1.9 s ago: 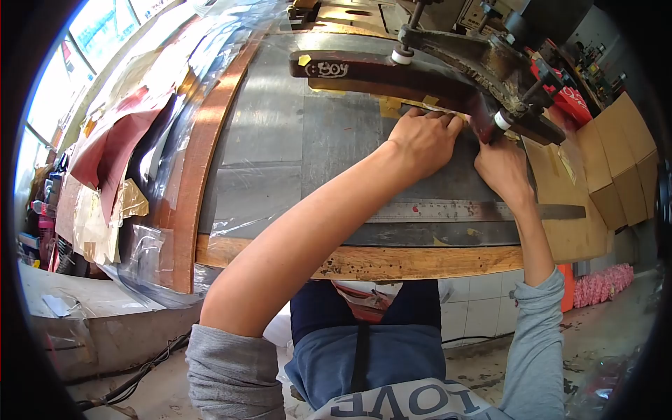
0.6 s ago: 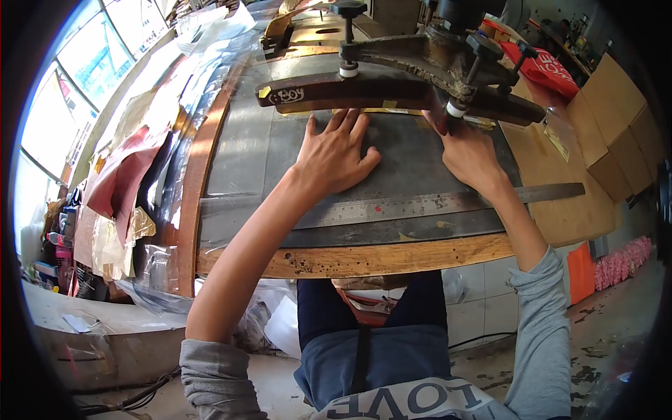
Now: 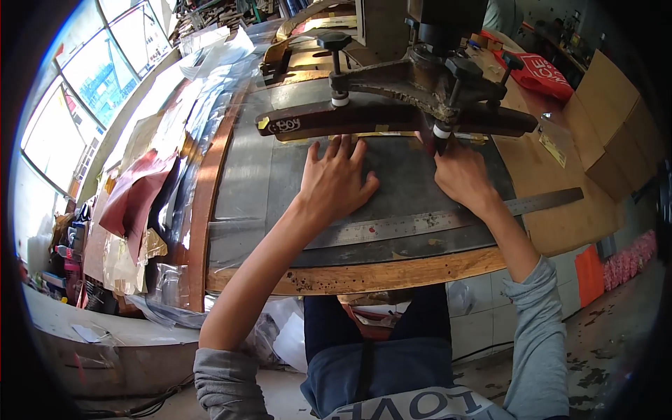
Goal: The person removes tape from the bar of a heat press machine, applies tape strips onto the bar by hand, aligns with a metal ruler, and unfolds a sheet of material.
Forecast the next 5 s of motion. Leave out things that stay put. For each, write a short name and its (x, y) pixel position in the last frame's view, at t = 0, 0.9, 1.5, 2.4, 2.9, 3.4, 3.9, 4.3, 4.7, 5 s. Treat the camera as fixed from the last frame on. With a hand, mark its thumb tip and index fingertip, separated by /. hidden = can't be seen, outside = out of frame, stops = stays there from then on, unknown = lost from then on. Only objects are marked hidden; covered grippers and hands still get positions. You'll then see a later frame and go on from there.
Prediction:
left hand: (369, 172)/(355, 138) (346, 170)/(350, 144) (341, 171)/(344, 145) (341, 173)/(346, 146) (342, 167)/(347, 144) (331, 160)/(335, 143) (320, 164)/(320, 155) (321, 170)/(326, 149) (325, 170)/(326, 152) (337, 168)/(333, 148)
right hand: (437, 155)/(441, 152) (436, 170)/(437, 161) (359, 186)/(369, 160) (356, 175)/(364, 161) (359, 174)/(361, 147) (360, 171)/(362, 145) (360, 173)/(362, 150) (359, 173)/(360, 146) (356, 175)/(359, 149) (358, 172)/(359, 141)

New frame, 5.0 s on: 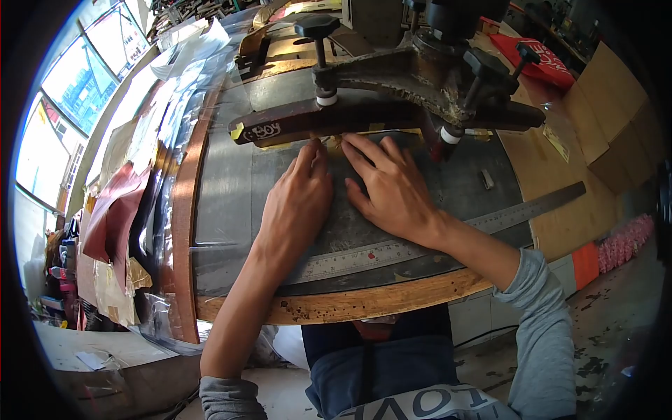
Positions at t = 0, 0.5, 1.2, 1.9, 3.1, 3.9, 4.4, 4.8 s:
left hand: (326, 178)/(321, 155) (339, 156)/(341, 133) (346, 146)/(353, 139) (341, 145)/(350, 137) (340, 150)/(346, 141) (335, 153)/(335, 157) (338, 156)/(333, 162) (332, 156)/(333, 158)
right hand: (351, 182)/(351, 145) (358, 183)/(354, 144) (396, 204)/(399, 172) (410, 185)/(421, 148) (416, 186)/(418, 155) (417, 184)/(417, 152) (417, 183)/(420, 149) (419, 184)/(421, 148)

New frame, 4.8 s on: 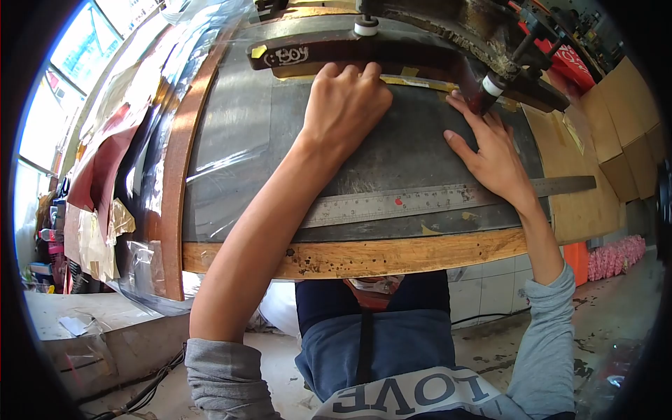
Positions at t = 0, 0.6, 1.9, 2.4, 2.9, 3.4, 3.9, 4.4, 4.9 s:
left hand: (360, 94)/(361, 95) (362, 92)/(365, 90) (351, 106)/(365, 82) (354, 106)/(367, 81) (336, 100)/(343, 83) (306, 115)/(330, 89) (327, 107)/(339, 79) (346, 107)/(348, 81) (343, 107)/(348, 88)
right hand: (449, 136)/(454, 101) (449, 136)/(457, 97) (449, 119)/(465, 107) (456, 126)/(459, 95) (404, 161)/(406, 122) (377, 135)/(376, 101) (380, 136)/(377, 104) stops

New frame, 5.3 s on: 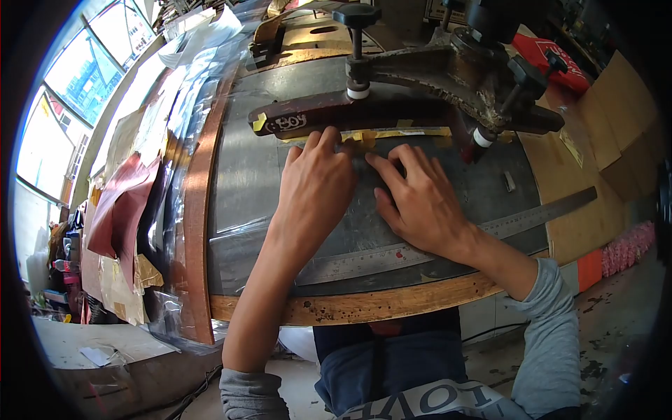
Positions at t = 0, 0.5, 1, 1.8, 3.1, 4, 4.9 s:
left hand: (343, 169)/(346, 149) (341, 171)/(345, 148) (340, 170)/(346, 148) (329, 164)/(333, 145) (332, 164)/(342, 132) (331, 165)/(344, 130) (334, 165)/(349, 133)
right hand: (383, 193)/(379, 159) (380, 177)/(377, 141) (379, 178)/(371, 145) (379, 172)/(364, 135) (381, 181)/(365, 147) (382, 173)/(370, 139) (385, 178)/(375, 142)

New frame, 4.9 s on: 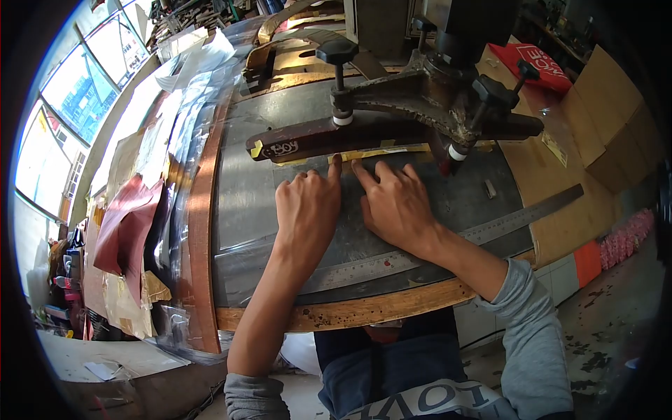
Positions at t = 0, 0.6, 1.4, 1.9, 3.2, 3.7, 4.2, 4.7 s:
left hand: (325, 185)/(337, 155) (332, 187)/(343, 159) (331, 190)/(341, 160) (329, 194)/(338, 161) (349, 299)/(356, 284) (340, 302)/(352, 285) (332, 302)/(335, 291) (334, 302)/(338, 289)
right hand: (372, 194)/(360, 162) (367, 194)/(363, 156) (363, 185)/(353, 148) (411, 266)/(405, 241) (416, 271)/(418, 253) (413, 269)/(416, 251) (428, 275)/(430, 262) (427, 271)/(427, 260)

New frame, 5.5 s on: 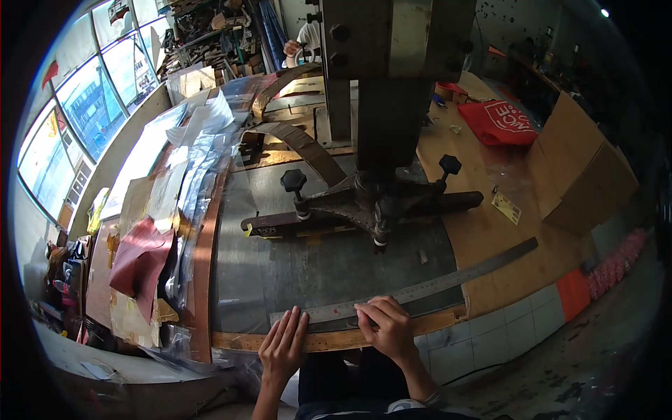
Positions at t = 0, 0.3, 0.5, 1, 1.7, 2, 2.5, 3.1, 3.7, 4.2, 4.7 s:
long steel ruler: (420, 291) (420, 291) (420, 291) (420, 291) (420, 291) (420, 291) (420, 291) (425, 296) (489, 253) (505, 100) (479, 160)
dark red folded sheet: (140, 262) (140, 262) (140, 262) (140, 262) (140, 262) (140, 262) (140, 262) (107, 234) (129, 276) (160, 335) (177, 348)
clear plastic sheet: (242, 309) (242, 309) (242, 309) (242, 309) (242, 309) (227, 317) (72, 193) hidden hidden hidden hidden
left hand: (295, 331)/(304, 314) (293, 337)/(303, 314) (294, 337)/(303, 314) (294, 335)/(302, 314) (253, 348)/(257, 320) (206, 343)/(213, 319) (80, 198)/(72, 173) (93, 248)/(92, 248) (108, 309)/(100, 293) (142, 371)/(134, 358) (163, 390)/(149, 368)
right hand: (362, 312)/(360, 307) (361, 314)/(361, 310) (364, 312)/(361, 307) (437, 240)/(434, 222) (420, 278)/(426, 254) (415, 330)/(426, 289) (419, 320)/(421, 292) (449, 297)/(442, 288) (526, 260)/(529, 256) (517, 121)/(514, 129) (488, 142)/(487, 132)

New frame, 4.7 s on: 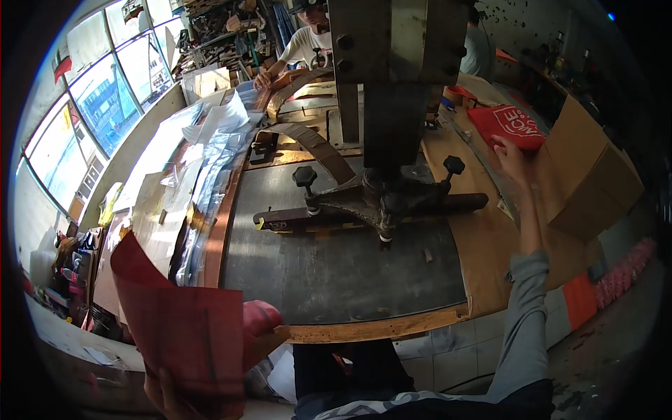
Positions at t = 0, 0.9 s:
long steel ruler: (485, 163) (503, 198)
dark red folded sheet: (184, 331) (240, 368)
left hand: (165, 369)/(154, 349) (208, 395)/(190, 369)
right hand: (494, 145)/(493, 135) (426, 256)/(429, 247)

